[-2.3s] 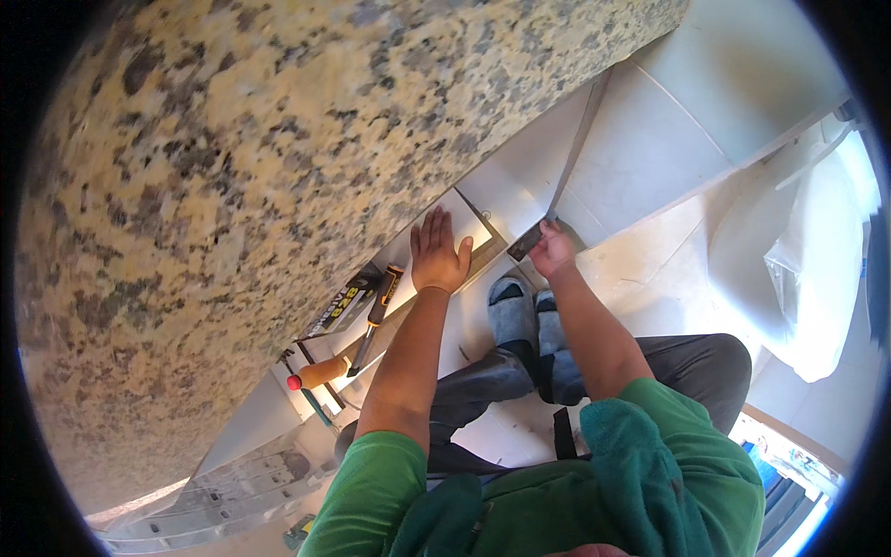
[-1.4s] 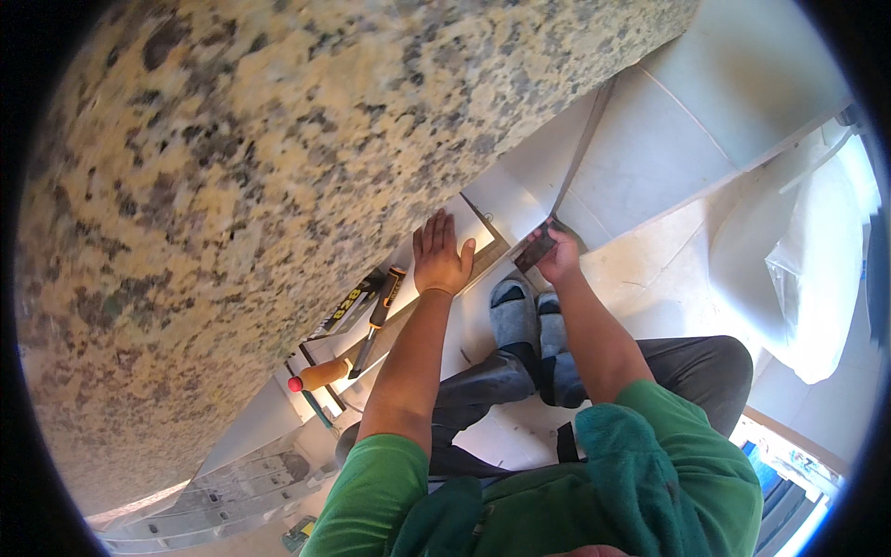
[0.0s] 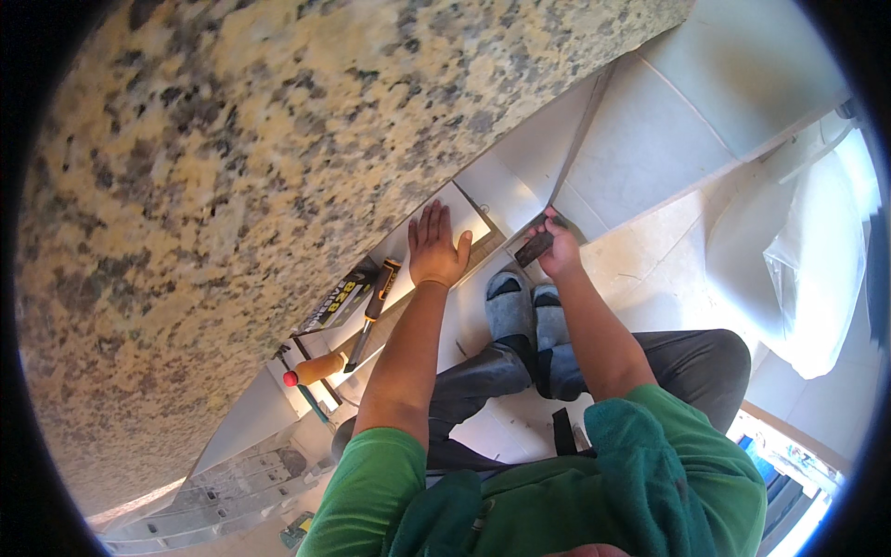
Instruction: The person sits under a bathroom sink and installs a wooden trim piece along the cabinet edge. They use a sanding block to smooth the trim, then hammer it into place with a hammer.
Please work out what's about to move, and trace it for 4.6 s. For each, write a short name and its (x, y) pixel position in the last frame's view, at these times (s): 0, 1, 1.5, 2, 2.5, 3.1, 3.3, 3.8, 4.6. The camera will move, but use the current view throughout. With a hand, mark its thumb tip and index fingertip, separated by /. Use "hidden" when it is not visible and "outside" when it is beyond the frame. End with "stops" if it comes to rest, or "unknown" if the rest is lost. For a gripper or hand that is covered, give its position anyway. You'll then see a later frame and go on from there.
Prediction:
dark rectangular sanding block: (535, 248) (541, 245) (559, 270) (552, 263) (534, 246) (527, 238) (527, 235) (526, 235) (533, 241)
right hand: (546, 218)/(544, 209) (550, 226)/(553, 231) (559, 240)/(566, 242) (554, 238)/(552, 237) (540, 220)/(539, 220) (543, 215)/(540, 215) (543, 215)/(541, 217) (543, 211)/(540, 211) (547, 220)/(546, 218)

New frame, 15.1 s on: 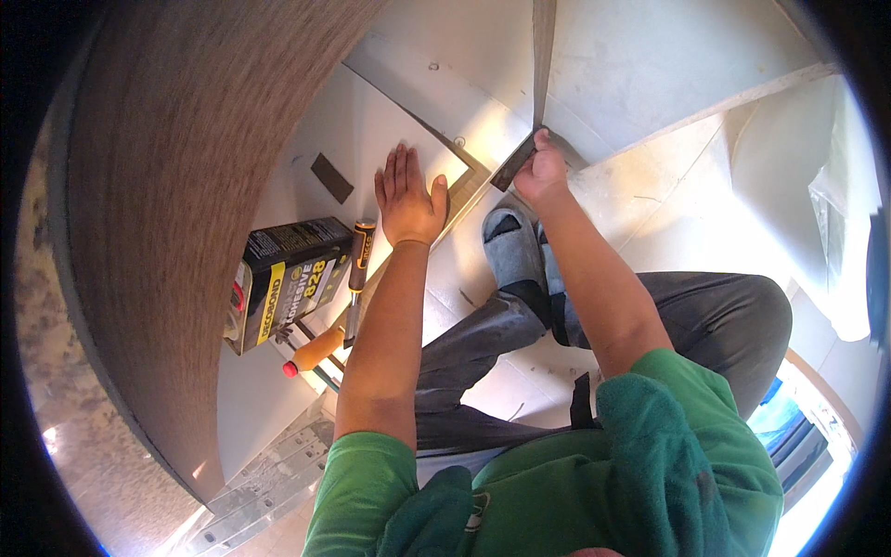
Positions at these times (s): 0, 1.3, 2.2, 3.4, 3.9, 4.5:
dark rectangular sanding block: (517, 162) (517, 157) (776, 258) (758, 251) stops
right hand: (542, 129)/(527, 126) (548, 135)/(531, 128) (795, 221)/(773, 205) (765, 220)/(745, 212) stops

